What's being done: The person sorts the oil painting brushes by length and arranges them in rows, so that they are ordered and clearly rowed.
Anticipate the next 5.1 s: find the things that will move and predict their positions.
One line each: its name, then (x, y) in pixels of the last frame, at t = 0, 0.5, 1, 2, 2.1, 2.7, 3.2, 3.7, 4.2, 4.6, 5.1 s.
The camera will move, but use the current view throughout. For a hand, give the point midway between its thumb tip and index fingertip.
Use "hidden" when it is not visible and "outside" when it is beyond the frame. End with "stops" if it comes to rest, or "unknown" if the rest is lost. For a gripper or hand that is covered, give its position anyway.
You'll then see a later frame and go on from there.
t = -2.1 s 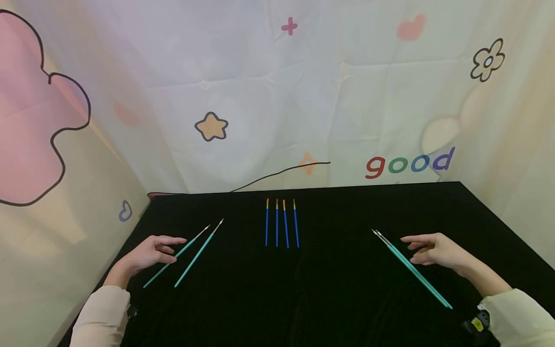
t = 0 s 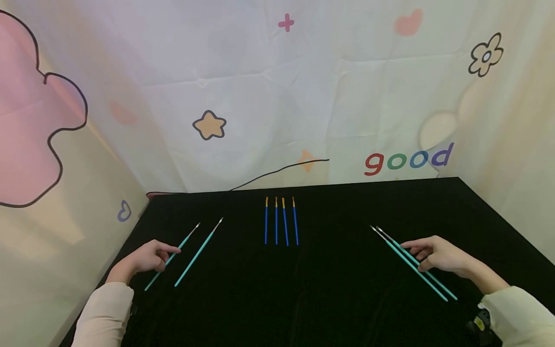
long teal paintbrush: (173, 255) (174, 252) (185, 249) (208, 253) (209, 253) (224, 260) (235, 269) (243, 276) (251, 287) (254, 295) (257, 297)
long teal paintbrush: (416, 263) (418, 261) (420, 260) (415, 258) (414, 258) (411, 257) (405, 256) (402, 257) (394, 256) (389, 258) (380, 262)
left hand: (183, 253) (186, 248) (194, 247) (216, 252) (218, 253) (233, 258) (243, 266) (251, 274) (258, 283) (261, 291) (265, 294)
right hand: (403, 251) (406, 252) (408, 252) (402, 249) (402, 250) (399, 249) (394, 248) (392, 248) (384, 248) (378, 249) (370, 253)

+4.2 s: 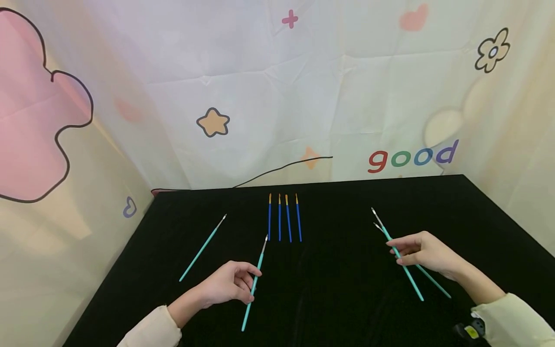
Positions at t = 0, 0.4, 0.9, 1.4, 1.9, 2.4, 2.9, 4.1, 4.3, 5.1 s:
long teal paintbrush: (255, 282) (258, 290) (261, 293) stops
long teal paintbrush: (397, 254) (392, 255) (383, 259) (373, 260) (360, 266) (346, 275) (334, 274) (306, 286) (302, 289) (287, 292)
left hand: (261, 279) (265, 287) (269, 290) stops
right hand: (387, 246) (381, 246) (373, 250) (364, 251) (353, 257) (339, 263) (329, 262) (303, 275) (298, 277) (285, 279)

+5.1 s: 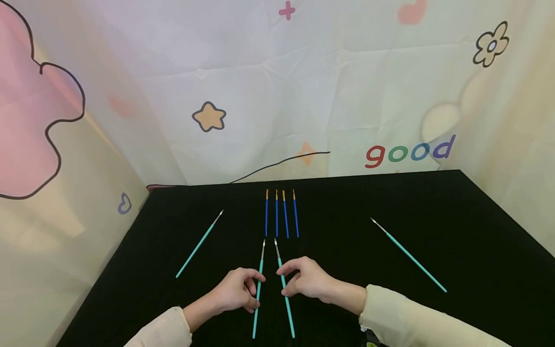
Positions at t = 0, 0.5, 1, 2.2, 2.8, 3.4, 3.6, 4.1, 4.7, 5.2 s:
left hand: (268, 285) (268, 285) (267, 285) (261, 265) (254, 256) (245, 249) (240, 246) (231, 241) (220, 237) (216, 235)
right hand: (283, 275) (280, 279) (279, 283) (306, 261) (320, 253) (334, 247) (340, 244) (352, 240) (368, 236) (378, 235)

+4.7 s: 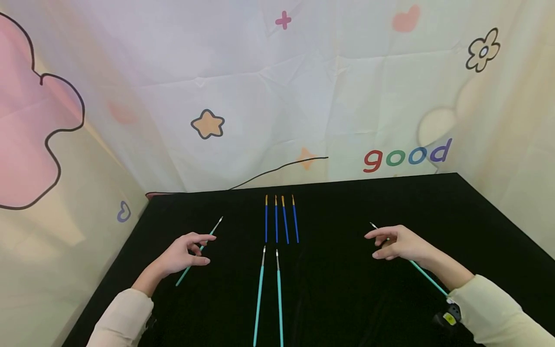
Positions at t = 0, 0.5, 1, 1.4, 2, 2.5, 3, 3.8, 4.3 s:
long teal paintbrush: (199, 251) (199, 251) (199, 251) (199, 251) (198, 250) (199, 249) (204, 246) (213, 246) (218, 248)
right hand: (367, 240) (377, 238) (383, 241) (385, 245) (391, 246) (392, 243) (393, 242) (390, 240) (388, 240)

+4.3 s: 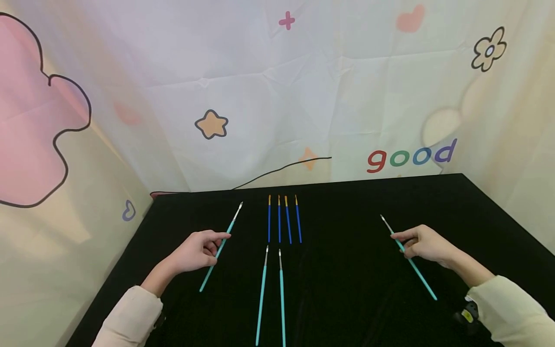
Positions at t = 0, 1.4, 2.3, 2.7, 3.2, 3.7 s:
long teal paintbrush: (221, 247) (258, 265) (287, 290) (295, 298) stops
long teal paintbrush: (408, 257) (403, 258) (389, 260) (381, 260) (358, 277) (332, 301)
left hand: (230, 243) (266, 258) (294, 278) (301, 288) (304, 293) (304, 293)
right hand: (392, 240) (387, 239) (375, 238) (368, 239) (346, 255) (323, 278)

